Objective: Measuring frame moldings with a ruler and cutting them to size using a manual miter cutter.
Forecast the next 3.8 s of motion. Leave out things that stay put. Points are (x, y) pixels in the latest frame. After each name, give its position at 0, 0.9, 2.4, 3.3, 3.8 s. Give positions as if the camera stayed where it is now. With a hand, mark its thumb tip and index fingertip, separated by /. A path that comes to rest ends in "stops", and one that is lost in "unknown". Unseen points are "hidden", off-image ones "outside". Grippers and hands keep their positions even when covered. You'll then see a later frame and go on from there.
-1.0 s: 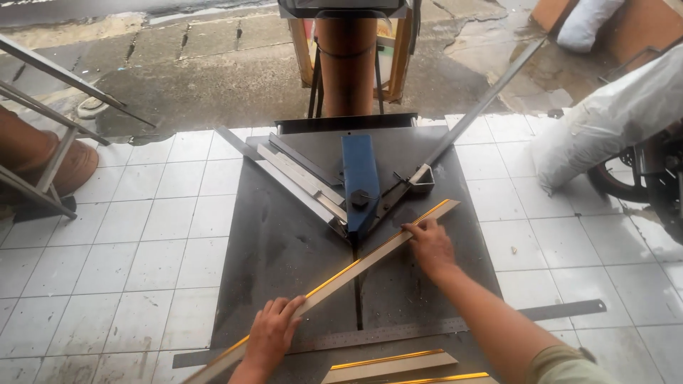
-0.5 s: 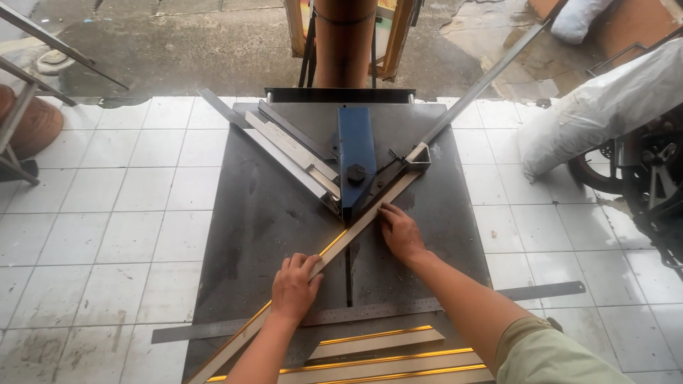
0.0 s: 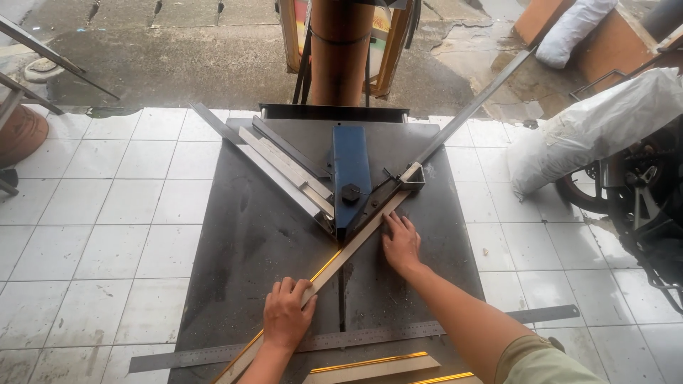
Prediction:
long gold-edged frame molding: (316, 284) (310, 288) (244, 336) (202, 325) (242, 288)
short gold-edged mitered molding piece: hidden hidden (380, 199) (391, 320) (371, 375)
left hand: (313, 298)/(309, 288) (317, 287)/(313, 288) (319, 270)/(314, 268) (338, 295)/(367, 283) (376, 298)/(391, 282)
right hand: (387, 235)/(386, 214) (388, 238)/(383, 213) (382, 225)/(378, 202) (421, 314)/(413, 306) (388, 381)/(381, 360)

